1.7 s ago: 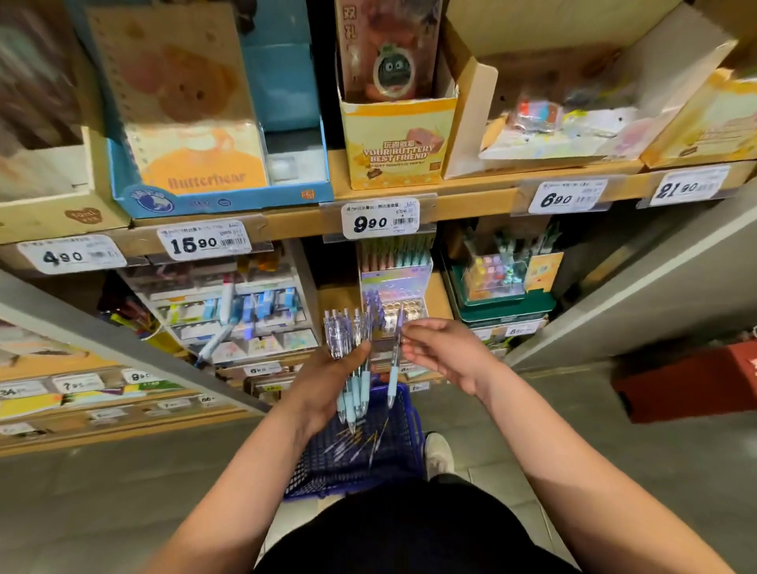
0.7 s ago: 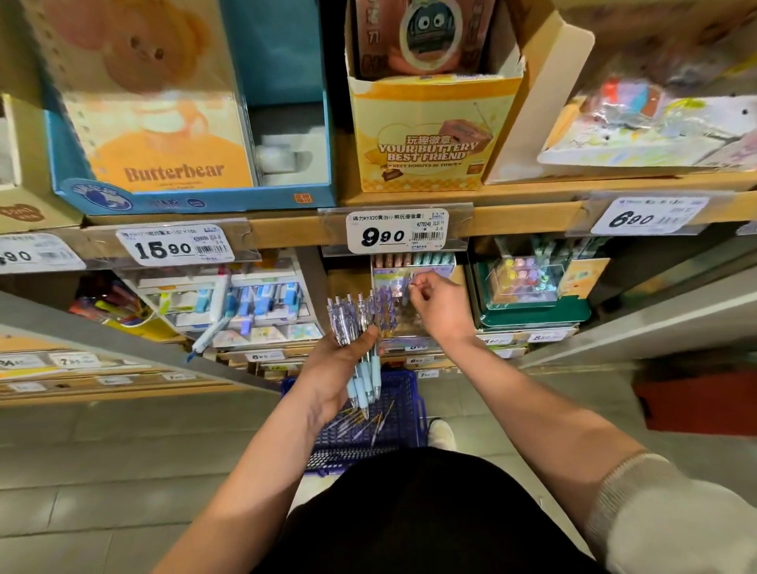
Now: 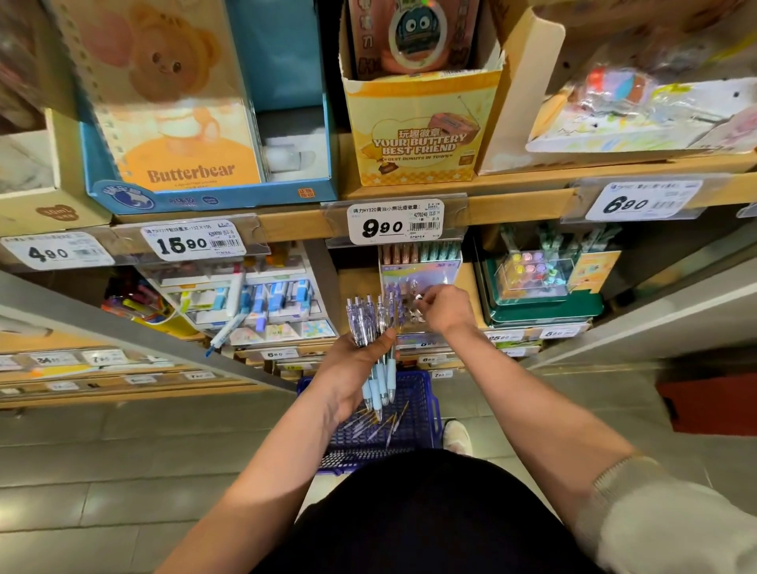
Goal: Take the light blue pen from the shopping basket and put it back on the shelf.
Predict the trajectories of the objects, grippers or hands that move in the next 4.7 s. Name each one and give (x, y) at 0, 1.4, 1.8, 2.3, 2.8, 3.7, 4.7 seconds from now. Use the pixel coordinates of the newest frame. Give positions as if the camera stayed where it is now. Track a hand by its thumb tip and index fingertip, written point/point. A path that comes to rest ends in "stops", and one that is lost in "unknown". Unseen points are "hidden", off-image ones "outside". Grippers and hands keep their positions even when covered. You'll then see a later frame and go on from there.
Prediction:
light blue pen: hidden (423, 284) (412, 295) hidden hidden hidden hidden
light blue pen: hidden hidden hidden (395, 339) (430, 278) (413, 298) hidden
left hand: (397, 329)/(382, 331) (383, 339)/(382, 337) (383, 340)/(380, 337) (393, 333)/(397, 333) (387, 342)/(387, 338) (376, 330)/(379, 330) (392, 330)/(390, 330)
right hand: (419, 297)/(420, 305) (434, 285)/(433, 278) (427, 296)/(425, 300) (397, 315)/(388, 315) (443, 275)/(443, 273) (419, 294)/(422, 290) (395, 305)/(396, 314)

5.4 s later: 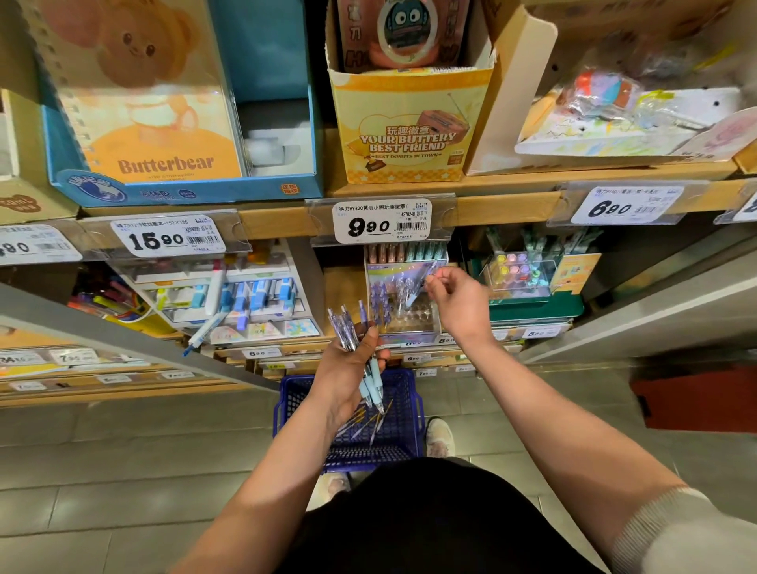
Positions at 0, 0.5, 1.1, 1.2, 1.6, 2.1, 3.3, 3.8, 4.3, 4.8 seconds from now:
light blue pen: (419, 286) (411, 299) (409, 301) (409, 300) hidden hidden hidden hidden hidden hidden
light blue pen: hidden hidden hidden hidden (386, 343) (421, 299) (407, 318) hidden hidden hidden
light blue pen: hidden hidden hidden hidden hidden hidden hidden (390, 350) (429, 298) (412, 306)
left hand: (375, 333)/(379, 333) (364, 329)/(368, 334) (369, 332)/(376, 335) (370, 333)/(377, 336) (384, 337)/(390, 341) (383, 339)/(390, 339) (368, 336)/(372, 339) (390, 338)/(392, 341) (386, 339)/(389, 342) (383, 345)/(380, 340)
right hand: (430, 280)/(429, 284) (421, 295)/(422, 301) (417, 299)/(419, 304) (416, 300)/(419, 306) (392, 308)/(393, 317) (432, 286)/(435, 280) (405, 323)/(409, 327) (393, 325)/(394, 318) (440, 288)/(445, 286) (419, 306)/(419, 299)

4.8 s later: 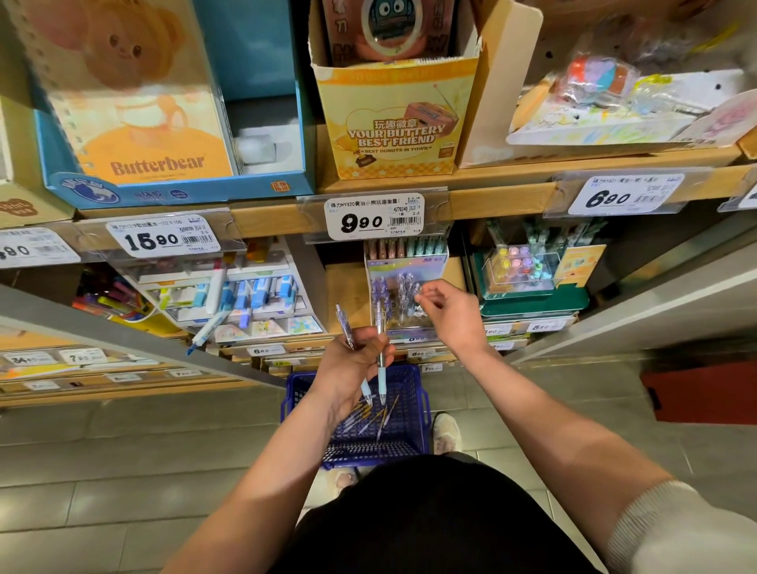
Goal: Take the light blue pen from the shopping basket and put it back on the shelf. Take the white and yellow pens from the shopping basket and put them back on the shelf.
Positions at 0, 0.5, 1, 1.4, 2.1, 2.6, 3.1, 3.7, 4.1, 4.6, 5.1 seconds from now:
light blue pen: (381, 353) (382, 351) (400, 334) (421, 298) (407, 313) hidden hidden hidden hidden hidden hidden
light blue pen: (354, 353) (353, 353) (366, 351) (358, 357) (364, 348) (388, 339) (447, 293) (422, 309) (412, 319) hidden hidden
left hand: (383, 341)/(380, 336) (383, 339)/(381, 331) (389, 332)/(393, 334) (363, 324)/(369, 332) (365, 339)/(365, 335) (394, 336)/(390, 332) (377, 340)/(382, 338) (356, 346)/(364, 342) (343, 346)/(352, 344) (335, 356)/(347, 355) (298, 403)/(313, 404)
right hand: (419, 301)/(419, 294) (424, 306)/(426, 307) (408, 315)/(405, 310) (432, 293)/(432, 291) (410, 318)/(409, 323) (402, 317)/(404, 318) (457, 290)/(453, 294) (427, 311)/(425, 315) (419, 314)/(420, 322) (416, 331)/(423, 331) (355, 411)/(350, 405)

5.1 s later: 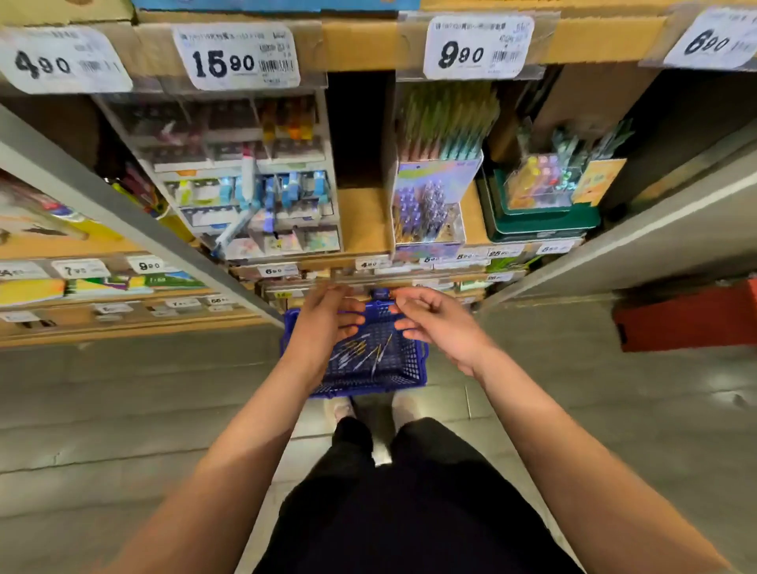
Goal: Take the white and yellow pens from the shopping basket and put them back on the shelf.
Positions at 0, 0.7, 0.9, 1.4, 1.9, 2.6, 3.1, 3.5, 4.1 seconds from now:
white and yellow pen: hidden (353, 335) (353, 335) (354, 334) (343, 337) (324, 330) (317, 337) (324, 334) (333, 333)
white and yellow pen: hidden hidden (344, 344) (344, 344) (344, 344) (344, 344) (338, 342) (336, 329) (344, 332)
left hand: (339, 292)/(354, 294) (341, 344)/(344, 345) (341, 342)/(343, 343) (329, 331)/(332, 333) (342, 336)/(342, 331) (322, 324)/(324, 324) (323, 322)/(325, 325) (325, 320)/(330, 323) (335, 323)/(338, 328)
right hand: (398, 301)/(391, 297) (380, 356)/(378, 358) (374, 354)/(373, 355) (370, 326)/(366, 324) (352, 330)/(351, 332) (336, 337)/(334, 337) (347, 337)/(343, 337) (338, 332)/(337, 331) (343, 327)/(345, 324)

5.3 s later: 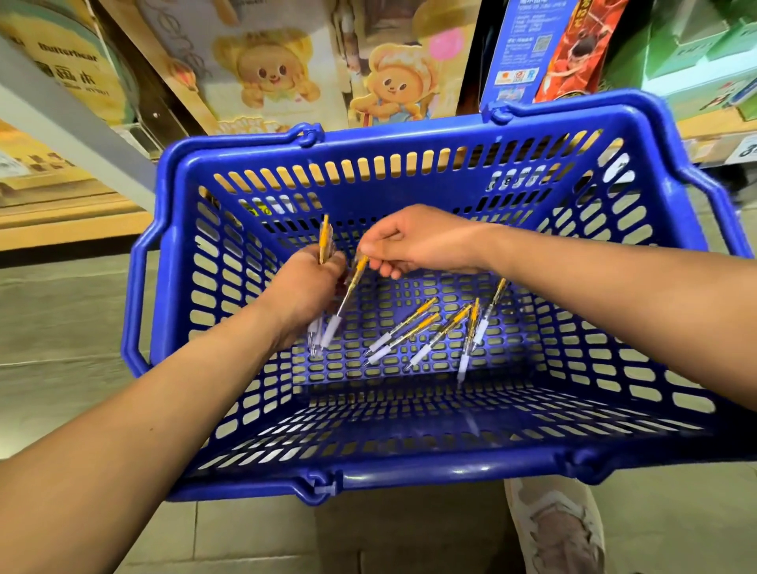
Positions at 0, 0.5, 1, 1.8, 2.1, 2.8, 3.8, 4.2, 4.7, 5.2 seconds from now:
white and yellow pen: (402, 338) (402, 338) (402, 338) (401, 339) (394, 337) (345, 313) hidden hidden hidden hidden
white and yellow pen: (439, 336) (439, 336) (439, 336) (439, 336) (439, 336) (439, 336) (356, 333) hidden hidden hidden
white and yellow pen: (468, 343) (468, 343) (468, 343) (468, 343) (468, 343) (468, 343) (468, 343) (465, 347) (395, 337) hidden
bunch of white and yellow pens: (321, 284) (328, 297) (320, 295) (316, 301) (318, 305) (333, 302) (334, 318) (316, 318) (314, 319) (324, 316)
left hand: (342, 252)/(351, 267) (365, 270)/(357, 281) (339, 267)/(350, 274) (346, 256)/(349, 283) (349, 278)/(347, 288) (370, 273)/(369, 293) (373, 288)/(378, 301) (363, 301)/(346, 301) (346, 298)/(347, 302) (363, 296)/(354, 304)
right hand: (364, 249)/(360, 255) (421, 296)/(411, 289) (430, 309)/(428, 310) (433, 324)/(427, 314) (420, 308)/(419, 309) (376, 267)/(370, 271) (364, 270)/(364, 285) (466, 303)/(488, 300) (387, 285)/(400, 299) (424, 289)/(423, 303)

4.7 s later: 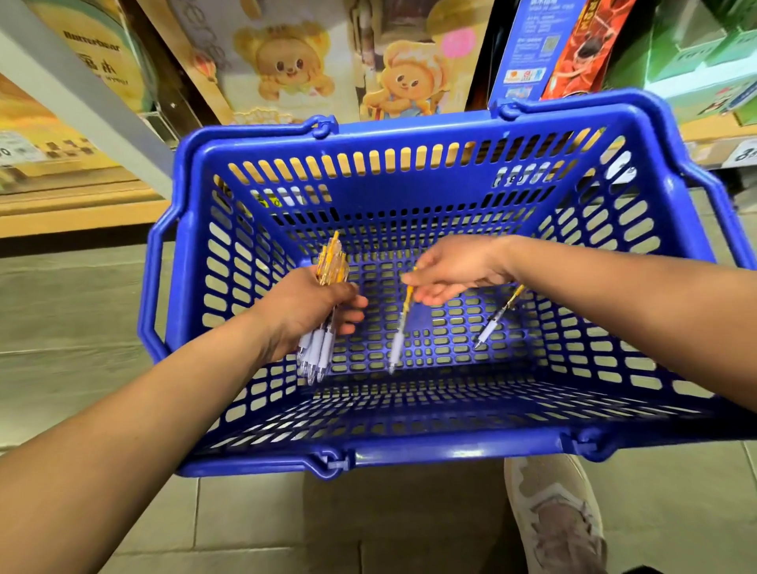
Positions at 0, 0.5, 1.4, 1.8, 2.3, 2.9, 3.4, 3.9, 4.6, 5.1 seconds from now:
white and yellow pen: (500, 315) (500, 315) (438, 290) (419, 265) hidden hidden hidden hidden hidden hidden
bunch of white and yellow pens: (324, 308) (334, 304) (339, 287) (338, 266) hidden hidden hidden hidden hidden hidden
left hand: (356, 288)/(356, 291) (373, 285)/(364, 293) (371, 265)/(368, 275) (366, 230)/(366, 233) unknown
right hand: (395, 277)/(407, 291) (430, 283)/(429, 296) (411, 281)/(421, 285) (392, 261)/(396, 262) unknown

